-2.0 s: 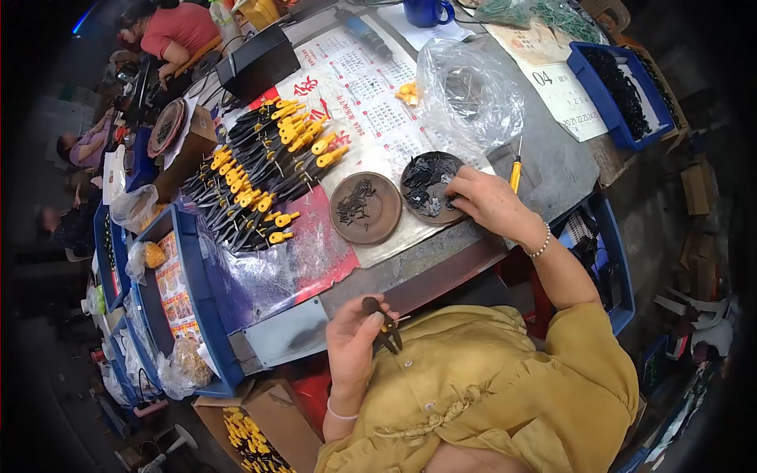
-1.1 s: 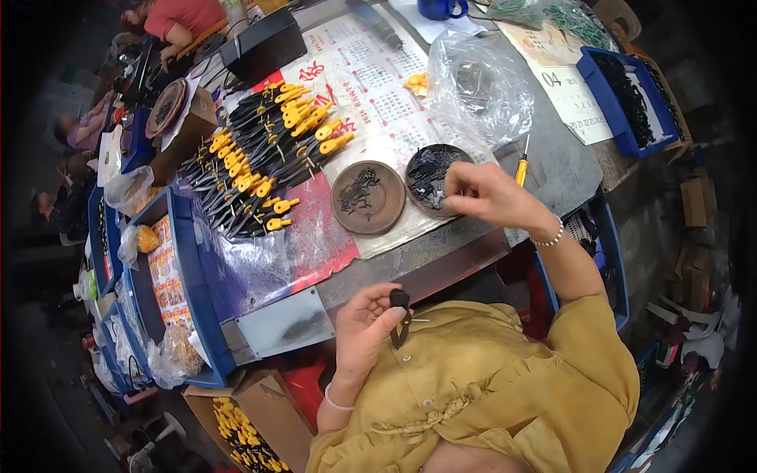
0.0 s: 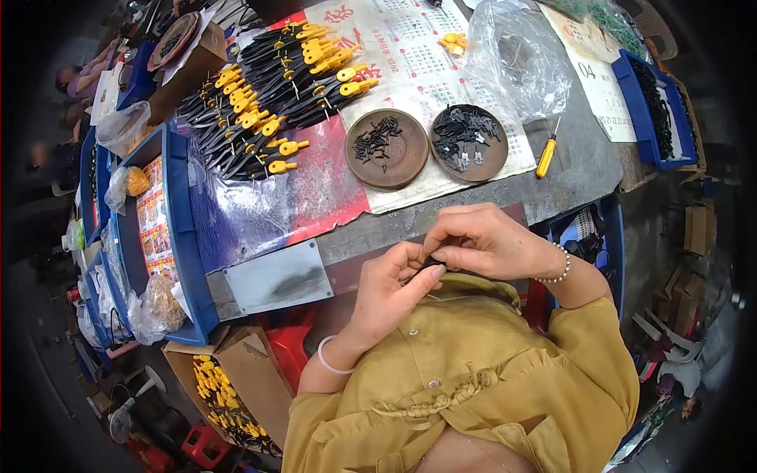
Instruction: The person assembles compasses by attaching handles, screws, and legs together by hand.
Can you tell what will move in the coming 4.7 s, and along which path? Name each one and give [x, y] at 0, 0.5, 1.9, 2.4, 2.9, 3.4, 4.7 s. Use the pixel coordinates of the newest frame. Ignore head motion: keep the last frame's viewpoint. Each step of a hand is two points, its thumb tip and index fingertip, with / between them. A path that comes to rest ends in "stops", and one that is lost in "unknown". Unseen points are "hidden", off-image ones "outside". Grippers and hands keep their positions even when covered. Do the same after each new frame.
black two-legged drawing compass: [427, 274] [431, 278] [455, 281] [429, 281] [417, 285] [420, 285] [411, 283]
yellow plastic compass handle: hidden hidden hidden [533, 117] [441, 236] [435, 238] [409, 243]
left hand: [438, 271]/[434, 260] [436, 256]/[439, 252] [461, 251]/[460, 246] [433, 253]/[436, 243] [420, 261]/[424, 251] [424, 266]/[429, 253] [415, 259]/[393, 217]
right hand: [442, 259]/[436, 251] [445, 252]/[430, 248] [475, 44]/[476, 42] [557, 121]/[551, 115] [447, 217]/[436, 214] [436, 221]/[432, 222] [407, 221]/[403, 227]

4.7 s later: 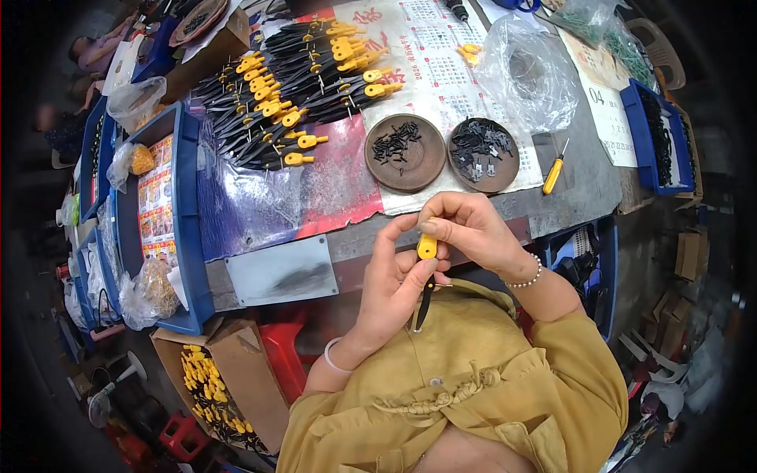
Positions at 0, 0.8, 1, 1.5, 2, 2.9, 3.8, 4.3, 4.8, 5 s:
black two-legged drawing compass: [426, 284] [380, 270] [373, 276] [377, 266] [403, 272] [389, 256] [398, 257] [410, 258] [411, 276] [410, 277]
yellow plastic compass handle: [427, 245] [379, 233] [372, 237] [373, 229] [406, 239] [389, 232] [412, 238] [426, 240] [416, 240] [416, 240]
small black screw: hidden hidden hidden [398, 233] [405, 211] [393, 244] hidden hidden hidden hidden
left hand: [432, 261]/[412, 219] [381, 251]/[383, 232] [374, 254]/[373, 242] [379, 250]/[378, 225] [405, 259]/[404, 240] [394, 250]/[386, 233] [408, 264]/[399, 238] [420, 264]/[417, 243] [412, 251]/[423, 240] [401, 250]/[423, 237]
right hand: [428, 223]/[422, 228] [412, 154]/[414, 151] [412, 154]/[413, 150] [417, 230]/[414, 225] [416, 215]/[412, 207] [402, 253]/[406, 242] [407, 265]/[412, 230] [423, 246]/[420, 233] [414, 225]/[411, 233] [411, 220]/[408, 228]

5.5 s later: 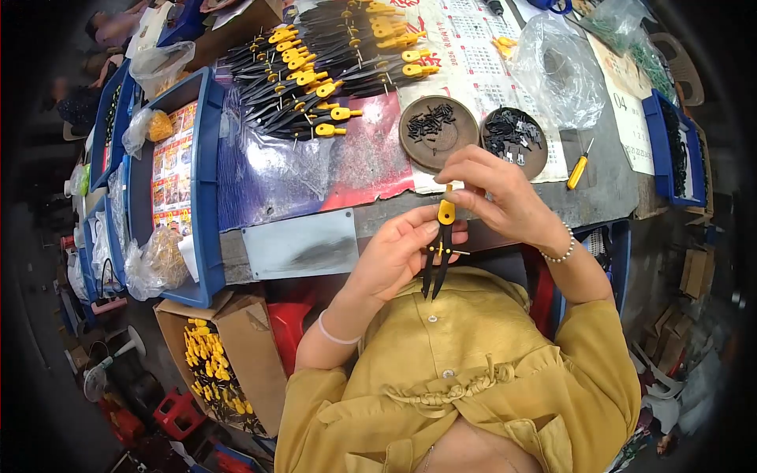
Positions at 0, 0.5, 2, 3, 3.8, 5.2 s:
black two-legged drawing compass: [440, 247] [431, 244] [274, 49] [343, 13] [350, 11] hidden
yellow plastic compass handle: [446, 209] [447, 191] [306, 39] [384, 10] [380, 6] hidden
crumpled clear plastic bag: [558, 72] [558, 72] [558, 72] [558, 72] [558, 72] [541, 72]
left hand: [438, 226]/[453, 210] [442, 232]/[452, 208] [340, 243]/[349, 227] [344, 235]/[336, 217] [353, 235]/[344, 215] [493, 330]/[494, 308]
right hand: [456, 195]/[449, 180] [460, 233]/[449, 220] [305, 52]/[309, 38] [384, 21]/[381, 9] [400, 11]/[401, 2] [592, 102]/[599, 73]

